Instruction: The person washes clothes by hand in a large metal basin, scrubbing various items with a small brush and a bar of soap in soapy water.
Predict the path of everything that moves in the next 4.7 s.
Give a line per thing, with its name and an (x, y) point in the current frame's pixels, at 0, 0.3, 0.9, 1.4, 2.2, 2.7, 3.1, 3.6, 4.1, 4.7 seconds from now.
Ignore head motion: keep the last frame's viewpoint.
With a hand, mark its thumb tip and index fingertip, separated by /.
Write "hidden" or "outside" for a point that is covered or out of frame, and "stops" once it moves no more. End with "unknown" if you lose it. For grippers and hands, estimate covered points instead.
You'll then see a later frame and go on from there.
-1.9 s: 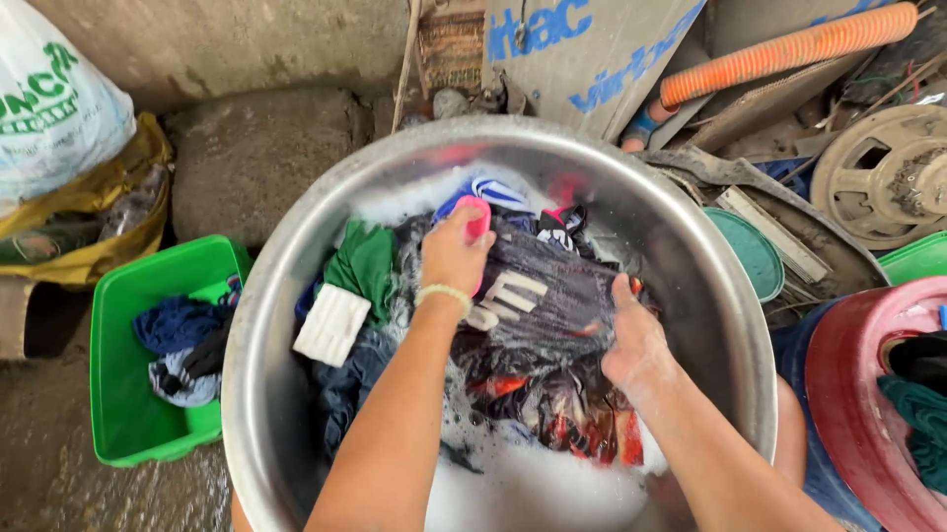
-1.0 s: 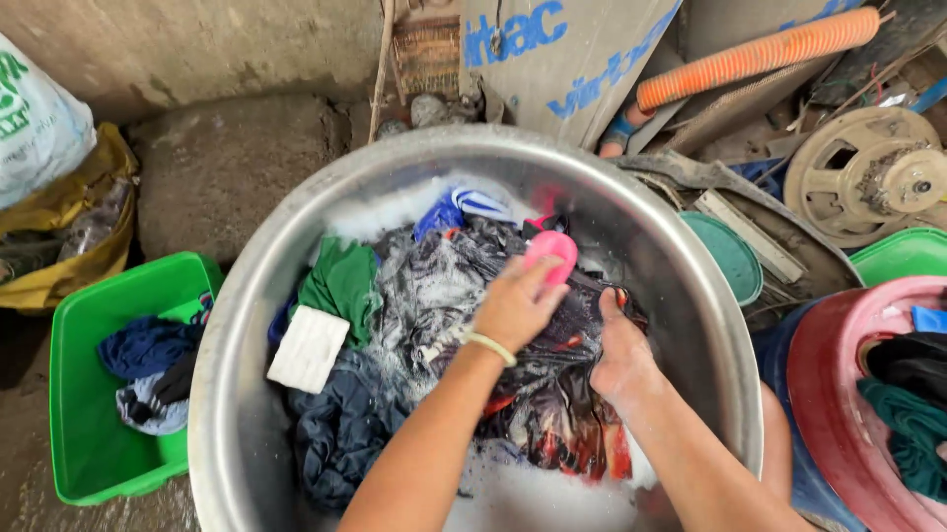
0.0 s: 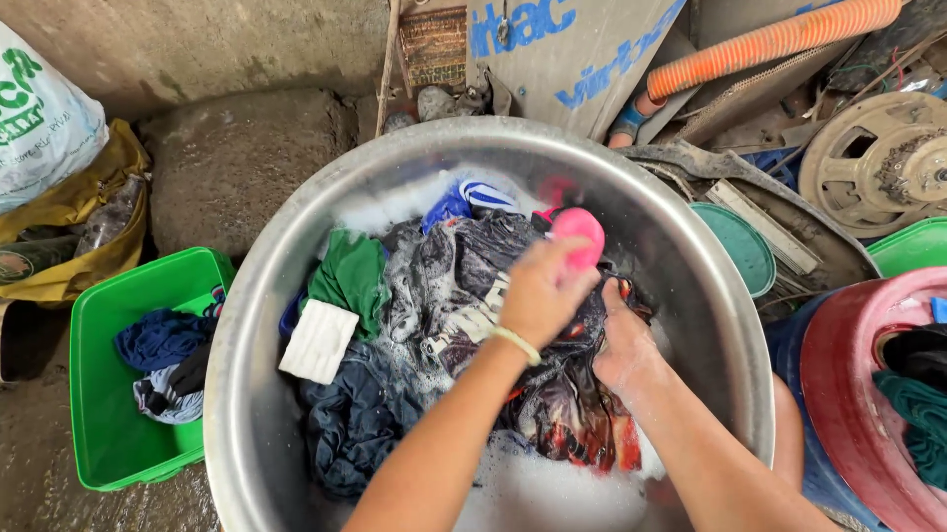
pink scrub brush: (576, 242) (483, 218) (483, 231) (492, 226) (551, 248) (471, 238) (529, 253) (562, 264) (568, 282) (449, 264)
left hand: (588, 278)/(579, 248) (506, 238)/(494, 215) (504, 238)/(491, 216) (520, 248)/(513, 227) (572, 273)/(556, 245) (495, 258)/(483, 235) (548, 279)/(537, 252) (582, 292)/(572, 263) (585, 310)/(574, 283) (467, 268)/(456, 242)
right hand: (609, 281)/(578, 289) (612, 278)/(586, 288) (577, 293)/(565, 303) (605, 282)/(580, 295) (571, 299)/(557, 305) (603, 280)/(588, 295) (602, 283)/(581, 295) (596, 284)/(570, 296) (602, 289)/(580, 296) (581, 297)/(558, 304)

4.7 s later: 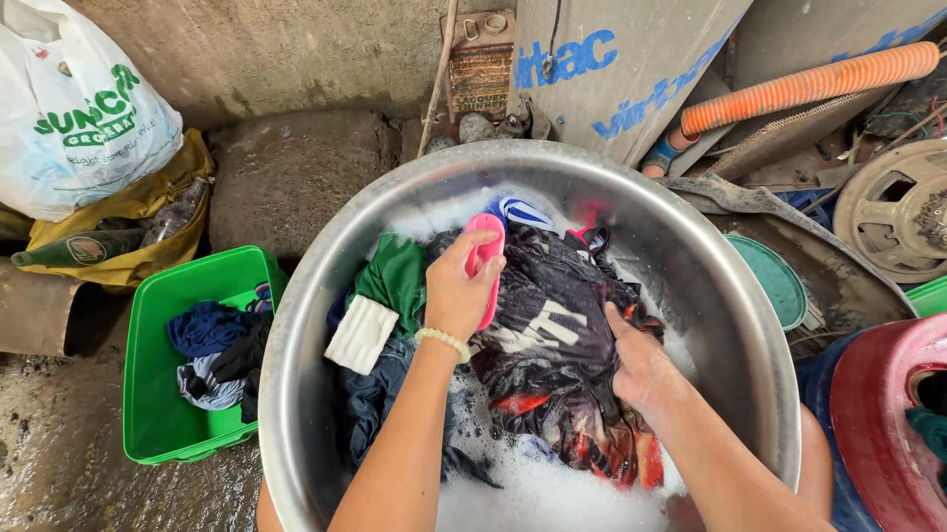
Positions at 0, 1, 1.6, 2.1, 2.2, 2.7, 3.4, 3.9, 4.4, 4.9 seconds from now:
pink scrub brush: (484, 259) (499, 249) (489, 249) (392, 231) (387, 187) (558, 269) (500, 261) (471, 276) (557, 282) (563, 286)
black Call of Duty shirt: (558, 347) (567, 338) (576, 331) (559, 323) (552, 322) (575, 334) (558, 331) (543, 334) (559, 332) (543, 332)
left hand: (500, 263)/(492, 239) (521, 270)/(506, 245) (511, 270)/(501, 248) (412, 268)/(415, 258) (421, 240)/(418, 228) (568, 297)/(568, 291) (515, 292)/(510, 282) (492, 283)/(482, 270) (568, 312)/(569, 295) (578, 311)/(578, 290)
right hand: (605, 302)/(583, 309) (638, 286)/(613, 291) (665, 269)/(624, 263) (674, 268)/(618, 266) (655, 272)/(610, 275) (668, 296)/(640, 292) (661, 293)/(638, 288) (574, 320)/(566, 321) (663, 289)/(633, 285) (628, 290)/(603, 293)

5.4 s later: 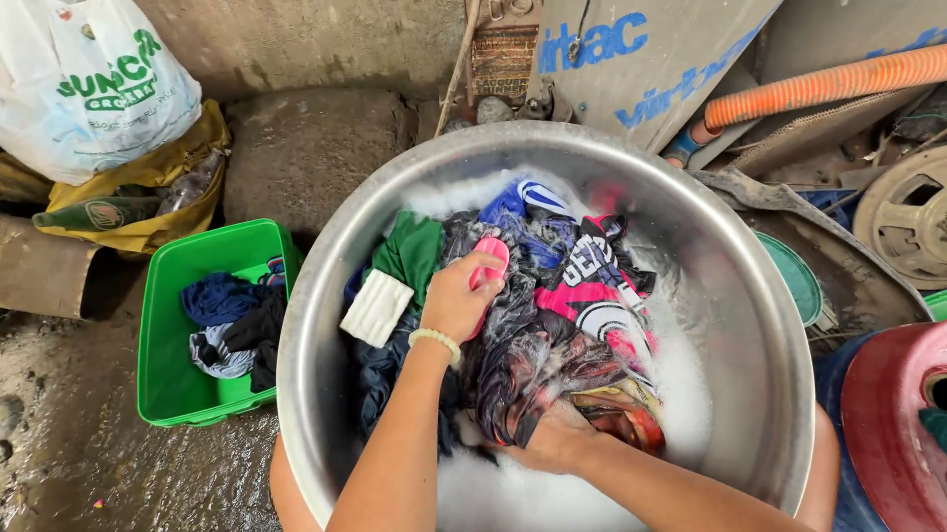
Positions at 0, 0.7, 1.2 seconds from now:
pink scrub brush: (487, 267) (634, 252) (528, 241)
black Call of Duty shirt: (530, 362) (541, 317) (583, 313)
left hand: (500, 286)/(496, 262) (642, 287)/(644, 269) (551, 261)/(540, 247)
right hand: (497, 441)/(498, 419) (663, 274)/(622, 277) (675, 268)/(635, 267)

